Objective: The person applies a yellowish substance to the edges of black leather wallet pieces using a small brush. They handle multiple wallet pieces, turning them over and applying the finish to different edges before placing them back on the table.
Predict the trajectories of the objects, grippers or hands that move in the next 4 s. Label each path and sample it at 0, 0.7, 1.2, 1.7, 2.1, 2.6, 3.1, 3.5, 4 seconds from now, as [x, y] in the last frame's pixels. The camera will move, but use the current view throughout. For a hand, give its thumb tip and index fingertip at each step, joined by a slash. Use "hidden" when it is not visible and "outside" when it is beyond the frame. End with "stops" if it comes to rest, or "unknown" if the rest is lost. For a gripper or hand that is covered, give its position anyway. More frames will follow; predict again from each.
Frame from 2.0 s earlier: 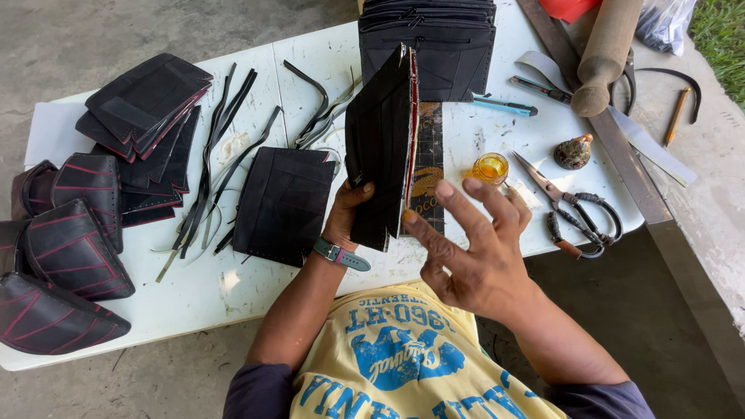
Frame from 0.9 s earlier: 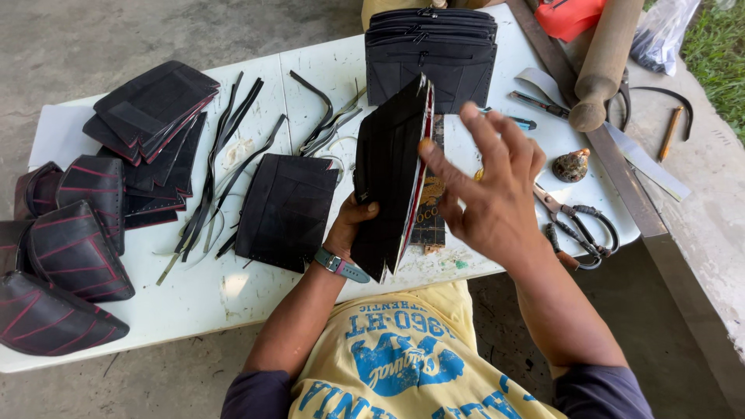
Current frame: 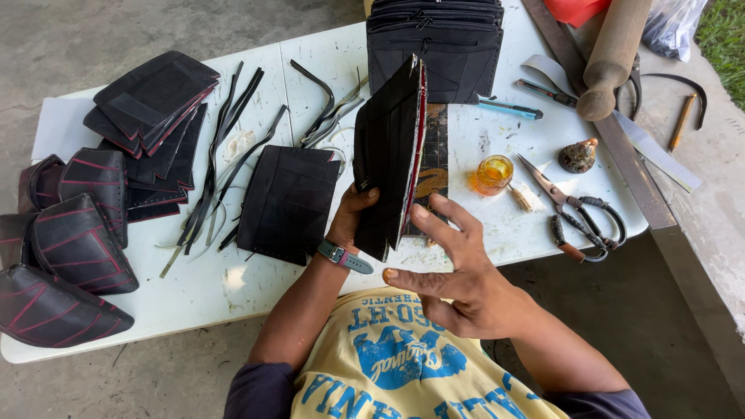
black leather zippered wallet piece: [389, 154] [371, 146] [363, 136] [342, 119] [320, 112] [354, 128] [336, 134] [342, 135] [348, 131]
left hand: [377, 191]/[392, 168] [367, 186]/[378, 167] [360, 189]/[360, 155] [364, 177]/[351, 149] [342, 172]/[318, 136] [336, 177]/[340, 147] [348, 188]/[350, 156] [350, 187]/[351, 159] [351, 182]/[347, 153]
right hand: [424, 288]/[392, 270] [404, 254]/[455, 172] [430, 204]/[464, 146] [464, 184]/[468, 135] [464, 180]/[468, 131] [420, 178]/[447, 119] [416, 228]/[413, 212] [398, 252]/[445, 167] [444, 201]/[469, 153]

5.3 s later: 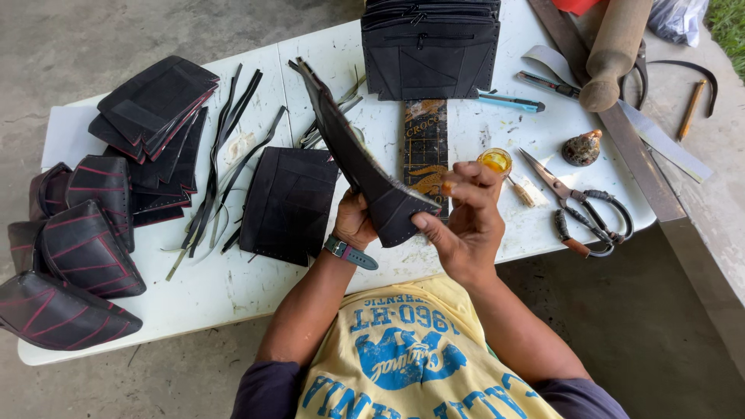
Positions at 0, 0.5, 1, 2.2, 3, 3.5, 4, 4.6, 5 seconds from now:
black leather zippered wallet piece: [361, 163] [353, 171] [353, 170] [399, 174] [363, 157] [365, 155] [340, 141] [337, 149] [343, 151]
left hand: [365, 192]/[380, 176] [359, 195]/[368, 183] [359, 194]/[368, 180] [385, 217]/[398, 197] [369, 193]/[381, 181] [368, 192]/[383, 181] [343, 186]/[341, 166] [337, 185]/[338, 168] [342, 187]/[346, 173]
right hand: [417, 222]/[446, 190] [402, 239]/[415, 217] [397, 238]/[427, 240] [442, 169]/[430, 116] [388, 245]/[400, 214] [390, 245]/[401, 233] [481, 199]/[491, 170] [489, 206]/[490, 159] [419, 206]/[419, 140]

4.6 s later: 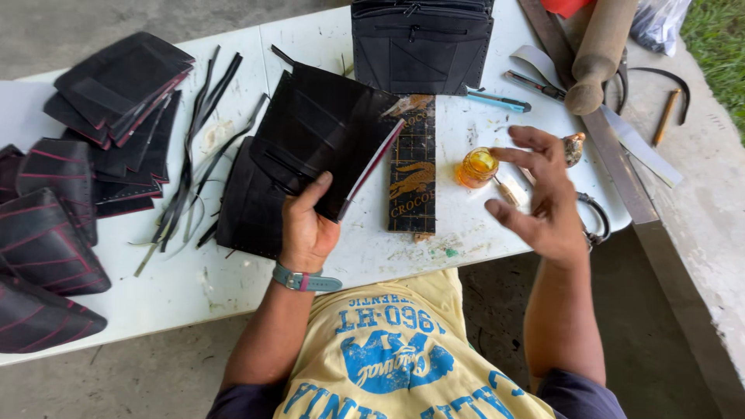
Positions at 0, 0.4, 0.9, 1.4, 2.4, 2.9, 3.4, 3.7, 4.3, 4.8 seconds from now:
black leather zippered wallet piece: [326, 137] [332, 140] [333, 137] [304, 140] [359, 152] [351, 151] [350, 154] [340, 148] [347, 156] [347, 158]
left hand: [324, 176]/[326, 158] [330, 179]/[335, 164] [323, 173]/[322, 155] [314, 185]/[296, 158] [342, 176]/[345, 175] [342, 173]/[345, 161] [339, 178]/[343, 168] [336, 185]/[327, 160] [338, 188]/[335, 165] [341, 187]/[339, 168]
right hand: [488, 207]/[491, 158] [416, 204]/[420, 135] [405, 205]/[409, 172] [472, 197]/[480, 173] [403, 239]/[388, 187] [389, 231]/[358, 204] [433, 180]/[396, 140] [485, 185]/[485, 157] [449, 206]/[442, 151] [427, 207]/[395, 160]

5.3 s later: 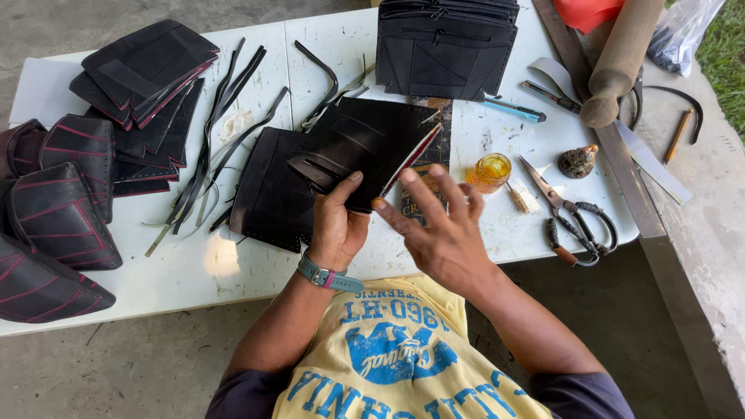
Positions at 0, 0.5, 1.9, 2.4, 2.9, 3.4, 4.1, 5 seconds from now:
black leather zippered wallet piece: [365, 149] [365, 148] [348, 148] [354, 161] [322, 137] [335, 145] [364, 236] [355, 229]
left hand: [356, 175]/[357, 159] [357, 177]/[353, 154] [343, 184]/[333, 157] [338, 193]/[335, 168] [304, 179]/[301, 157] [308, 141]/[301, 104] [367, 207]/[394, 181] [346, 199]/[377, 169]
right hand: [409, 225]/[381, 201] [418, 212]/[386, 184] [434, 198]/[400, 171] [487, 180]/[480, 125] [489, 203]/[488, 177] [510, 205]/[505, 180] [490, 193]/[452, 158] [471, 244]/[456, 208]

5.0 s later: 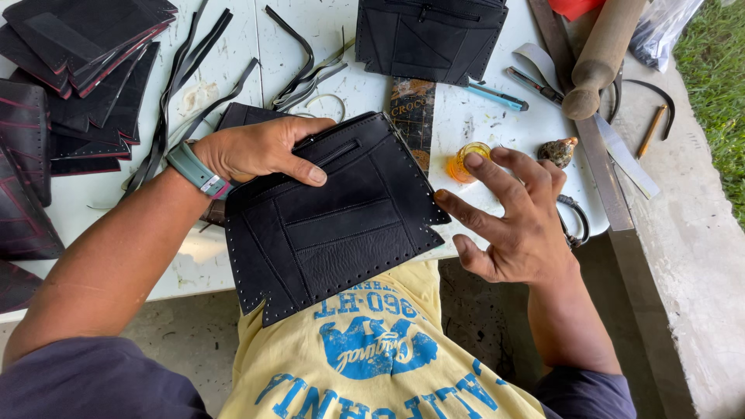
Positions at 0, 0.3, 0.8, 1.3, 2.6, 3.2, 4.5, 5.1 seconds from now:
black leather zippered wallet piece: [332, 215] [333, 189] [360, 192] [377, 194] [377, 201] [374, 197] [381, 204] [377, 194]
left hand: [322, 183]/[357, 150] [314, 167]/[336, 126] [336, 182]/[338, 144] [351, 187]/[354, 145] [351, 192]/[353, 154] [348, 190]/[350, 148] [355, 213]/[355, 188] [351, 206]/[351, 181]
right hand: [455, 237]/[441, 197] [472, 227]/[473, 201] [463, 186]/[477, 163] [498, 211]/[476, 152] [485, 184]/[472, 141] [463, 182]/[452, 150] [487, 198]/[468, 147] [461, 202]/[447, 156]

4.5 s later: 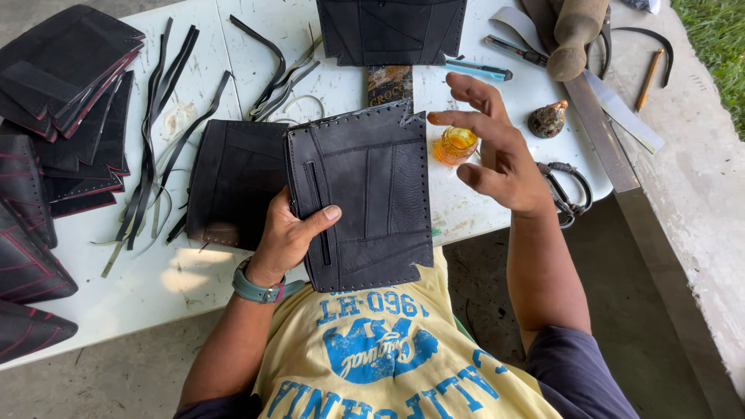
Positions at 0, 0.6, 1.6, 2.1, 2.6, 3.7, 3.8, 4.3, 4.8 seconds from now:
black leather zippered wallet piece: [361, 196] [355, 187] [319, 150] [272, 125] [284, 133] [261, 127] [266, 125] [277, 127] [284, 130]
left hand: [335, 209]/[333, 183] [329, 202]/[327, 177] [307, 184]/[296, 164] [269, 185]/[256, 145] [301, 190]/[296, 176] [285, 188]/[276, 176] [288, 187]/[282, 179] [298, 193]/[291, 179] [307, 197]/[304, 185]
right hand: [463, 177]/[438, 125] [440, 183]/[419, 138] [428, 203]/[408, 150] [457, 178]/[457, 152] [457, 164]/[459, 140] [469, 166]/[465, 136] [459, 168]/[459, 145] [471, 204]/[457, 147] [444, 213]/[424, 144]

